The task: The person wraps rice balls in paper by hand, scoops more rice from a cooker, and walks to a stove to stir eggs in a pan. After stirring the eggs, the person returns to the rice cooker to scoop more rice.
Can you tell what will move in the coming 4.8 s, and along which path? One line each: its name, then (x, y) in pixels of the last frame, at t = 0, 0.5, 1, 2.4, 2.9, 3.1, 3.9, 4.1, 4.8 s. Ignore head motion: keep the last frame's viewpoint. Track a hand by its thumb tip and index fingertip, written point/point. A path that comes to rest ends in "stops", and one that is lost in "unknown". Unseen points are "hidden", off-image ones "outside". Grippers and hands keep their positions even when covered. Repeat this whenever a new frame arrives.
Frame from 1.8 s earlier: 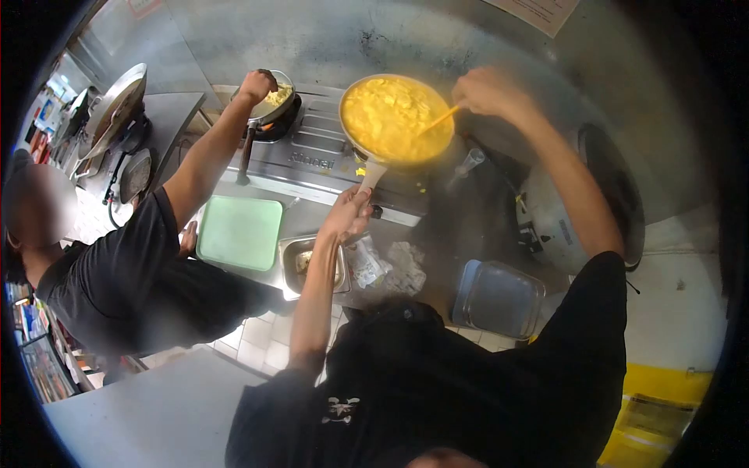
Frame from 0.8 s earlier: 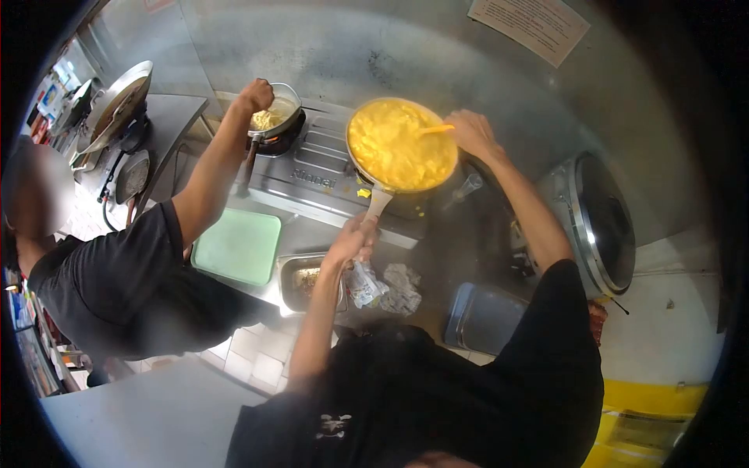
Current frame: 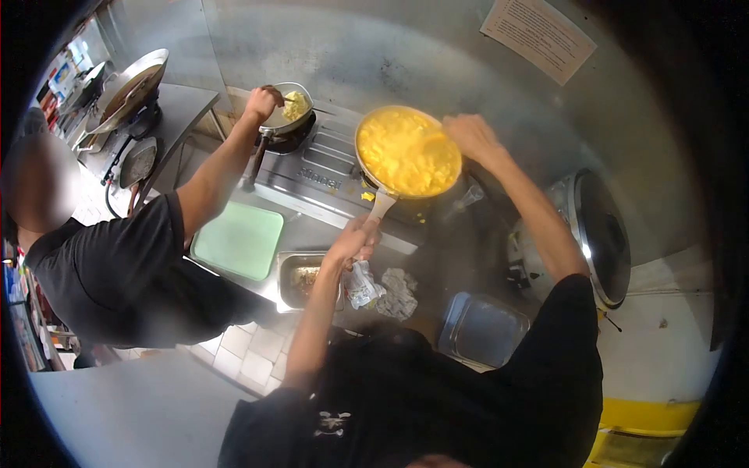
frying pan of scrambled eggs: (408, 152) (409, 151) (405, 153) (404, 153) (404, 154) (405, 152) (410, 149) (410, 150) (395, 145)
orange spatula: (438, 135) (432, 136) (438, 154) (430, 154) (443, 145) (469, 136) (446, 140) (443, 151) (440, 152)
right hand: (447, 132)/(451, 130) (438, 139)/(446, 136) (447, 150)/(449, 149) (439, 152)/(439, 152) (472, 139)/(468, 140) (489, 132)/(484, 131) (461, 140)/(461, 138) (468, 150)/(462, 147) (463, 147)/(461, 142)

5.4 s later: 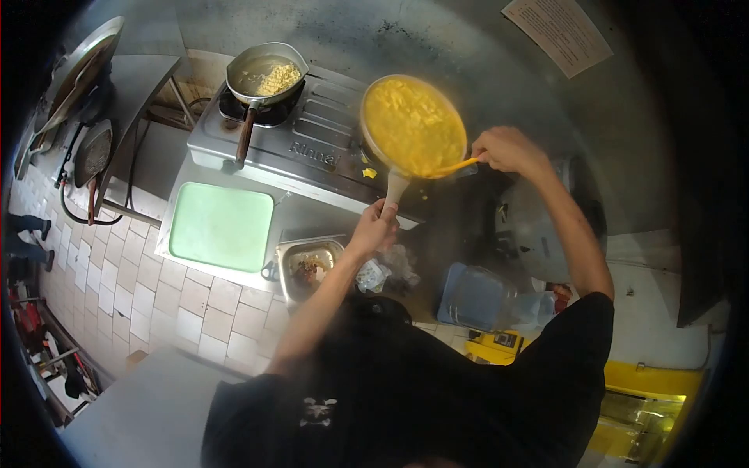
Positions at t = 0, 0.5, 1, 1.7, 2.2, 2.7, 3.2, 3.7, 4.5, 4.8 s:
frying pan of scrambled eggs: (413, 126) (420, 120) (419, 116) (423, 116) (426, 121) (433, 126) (440, 129) (433, 128) stops
orange spatula: (458, 166) (473, 141) (467, 108) (417, 67) (376, 105) (440, 128) (398, 78) (424, 136) (436, 140) (451, 125)
right hand: (485, 157)/(479, 155) (491, 132)/(490, 132) (482, 98)/(483, 98) (422, 53)/(424, 54) (390, 99)/(394, 98) (463, 115)/(460, 110) (417, 68)/(418, 67) (444, 122)/(445, 123) (442, 142)/(441, 145) (472, 134)/(471, 136)

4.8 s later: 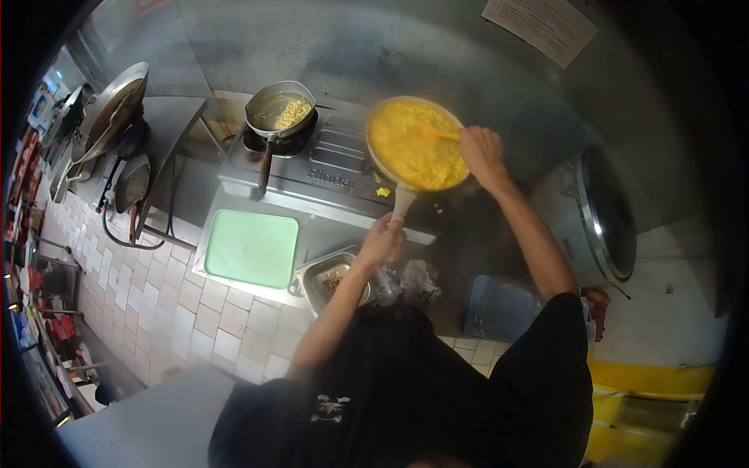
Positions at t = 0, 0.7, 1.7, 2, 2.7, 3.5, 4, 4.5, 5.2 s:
orange spatula: (446, 135) (455, 174) (463, 142) (461, 144) (449, 163) (474, 171) (410, 205) (399, 209) (395, 217)
left hand: (402, 219)/(405, 224) (400, 218)/(406, 221) (401, 216)/(405, 233) (401, 216)/(405, 235) (400, 216)/(406, 233) (374, 235)/(371, 231) (331, 294)/(334, 289) (288, 304)/(295, 302) (337, 410)/(339, 409)
right hand: (467, 140)/(467, 142) (475, 167)/(473, 165) (482, 143)/(481, 145) (491, 147)/(490, 149) (470, 164)/(469, 167) (500, 188)/(493, 181) (407, 232)/(414, 210) (387, 224)/(399, 217) (396, 307)/(392, 310)

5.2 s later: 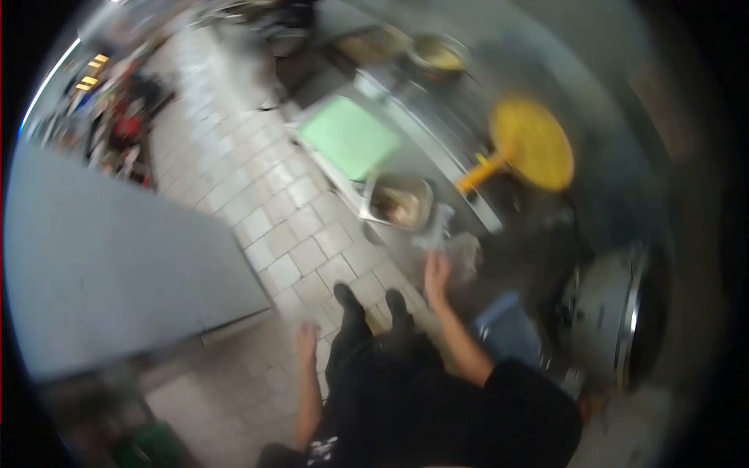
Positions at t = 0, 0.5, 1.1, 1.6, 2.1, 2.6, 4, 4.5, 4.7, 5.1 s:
left hand: (308, 320)/(310, 321) (313, 442)/(320, 439) (260, 449)/(263, 446) (178, 443)/(183, 445) (142, 414)/(146, 416) (97, 361)/(100, 360) (75, 186)/(77, 188) (80, 165)/(81, 166) (79, 164)/(80, 166) (85, 114)/(86, 115)
right hand: (434, 254)/(427, 256) (318, 372)/(322, 366) (250, 401)/(256, 399) (142, 414)/(144, 411) (132, 387)/(133, 384) (114, 359)/(118, 361) (76, 189)/(78, 190) (95, 135)/(95, 136) (88, 114)/(89, 115) (98, 107)/(98, 109)

